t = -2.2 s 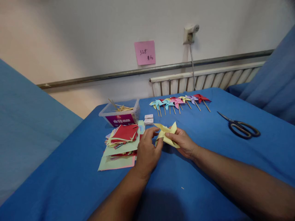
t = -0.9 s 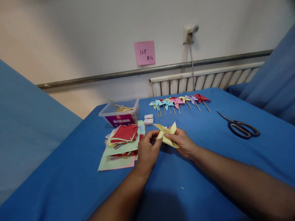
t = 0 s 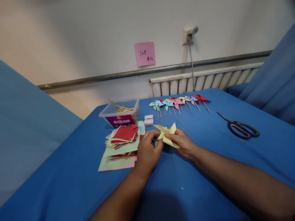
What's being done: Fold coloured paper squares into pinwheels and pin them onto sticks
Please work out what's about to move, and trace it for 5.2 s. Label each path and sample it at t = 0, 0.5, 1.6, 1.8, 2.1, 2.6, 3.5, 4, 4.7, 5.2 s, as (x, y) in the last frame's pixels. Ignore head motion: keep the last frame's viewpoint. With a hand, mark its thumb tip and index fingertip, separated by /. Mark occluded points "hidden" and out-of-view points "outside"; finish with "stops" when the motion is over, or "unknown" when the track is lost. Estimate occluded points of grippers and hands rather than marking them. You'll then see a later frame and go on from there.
yellow paper pinwheel on a stick: (166, 134) (167, 134) (166, 136) (166, 136) (166, 136) (168, 131) (166, 140) (166, 140) (154, 133) (154, 132)
left hand: (160, 140)/(162, 135) (163, 139)/(163, 131) (162, 137)/(161, 135) (162, 136)/(161, 135) (161, 136)/(162, 135) (163, 137)/(161, 135) (168, 138)/(164, 141) (168, 139)/(164, 142) (155, 132)/(152, 134) (155, 132)/(153, 132)
right hand: (166, 135)/(164, 132) (167, 134)/(165, 132) (164, 136)/(165, 132) (164, 137)/(165, 133) (164, 136)/(165, 133) (168, 131)/(168, 130) (167, 130)/(166, 133) (166, 132)/(166, 135) (158, 152)/(159, 149) (157, 152)/(161, 152)

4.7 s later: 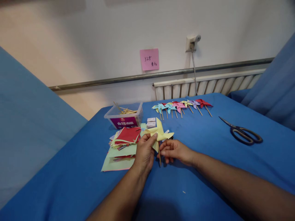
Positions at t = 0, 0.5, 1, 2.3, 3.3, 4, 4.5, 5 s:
yellow paper pinwheel on a stick: (157, 134) (157, 134) (157, 134) (152, 131) (153, 129) (190, 102) (187, 103) (187, 102)
left hand: (158, 133)/(155, 136) (158, 133)/(156, 134) (158, 134)/(156, 133) (153, 131)/(152, 129) (152, 131)/(151, 130) (161, 137)/(159, 135) (162, 137)/(160, 137) (162, 138)/(161, 137)
right hand: (161, 153)/(162, 151) (160, 154)/(163, 153) (159, 154)/(163, 153) (160, 157)/(164, 153) (160, 152)/(164, 150) (191, 113)/(191, 116) stops

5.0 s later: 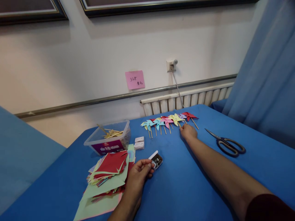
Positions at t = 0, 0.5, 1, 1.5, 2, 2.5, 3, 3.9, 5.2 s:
small open box of thumbtacks: (156, 160) (156, 160) (153, 168) (151, 160) (144, 167) (148, 164) stops
red paper square: (112, 163) (112, 163) (112, 163) (112, 163) (112, 163) (117, 165) (117, 165) (139, 168) (148, 171)
left hand: (153, 163)/(152, 162) (157, 169)/(156, 167) (139, 161)/(138, 159) (111, 160)/(110, 156) (126, 166)/(120, 165) (121, 160)/(120, 166) (125, 164)/(121, 165) (132, 158)/(132, 158) (144, 160)/(140, 169)
right hand: (181, 128)/(182, 130) (177, 132)/(176, 133) (159, 158)/(156, 148) (158, 151)/(154, 150) (159, 163)/(157, 157) (155, 182)/(151, 181) (155, 184)/(151, 184) (159, 160)/(155, 155) (158, 162)/(160, 169)

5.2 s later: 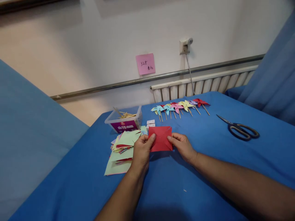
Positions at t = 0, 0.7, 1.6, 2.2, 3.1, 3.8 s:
left hand: (155, 135)/(151, 142) (161, 137)/(161, 136) (161, 138)/(161, 138) (163, 140)/(163, 138) stops
right hand: (167, 137)/(168, 144) (167, 136)/(167, 142) (166, 143)/(165, 144) stops

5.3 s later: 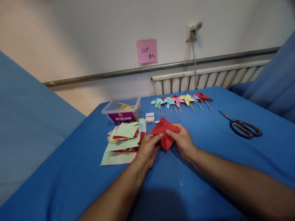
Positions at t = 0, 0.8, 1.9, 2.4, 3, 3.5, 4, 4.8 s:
red paper square: (165, 132) (157, 130) (159, 131) (159, 131) (160, 131) (159, 132) (164, 143) (165, 134)
left hand: (164, 134)/(163, 134) (157, 132)/(156, 131) (161, 134)/(158, 132) unknown
right hand: (166, 130)/(170, 127) (168, 139)/(167, 121) (166, 135)/(167, 138) (166, 136)/(167, 138) (166, 135)/(167, 139) (165, 136)/(167, 138) (164, 140)/(164, 133) (166, 132)/(169, 129)

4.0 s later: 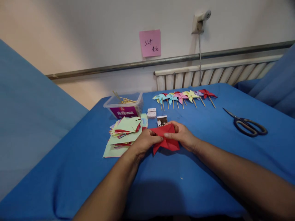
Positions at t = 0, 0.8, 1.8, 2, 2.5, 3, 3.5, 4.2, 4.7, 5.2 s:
red paper square: (165, 138) (167, 129) (159, 126) (159, 125) (161, 127) (163, 128) (163, 128) (165, 137) (167, 130) (166, 129)
left hand: (164, 140)/(165, 139) (167, 131)/(166, 129) (157, 126)/(157, 122) (158, 127)/(157, 123) (162, 130)/(161, 128) (163, 131)/(162, 129) (164, 130)/(162, 129) (164, 138)/(164, 136) (167, 132)/(165, 131) (168, 131)/(166, 130)
right hand: (165, 135)/(165, 128) (167, 127)/(171, 124) (166, 136)/(162, 129) (164, 134)/(163, 133) (166, 132)/(168, 135) (166, 132)/(169, 136) (166, 132)/(168, 135) (166, 132)/(166, 125) (167, 126)/(171, 123) (167, 126)/(171, 122)

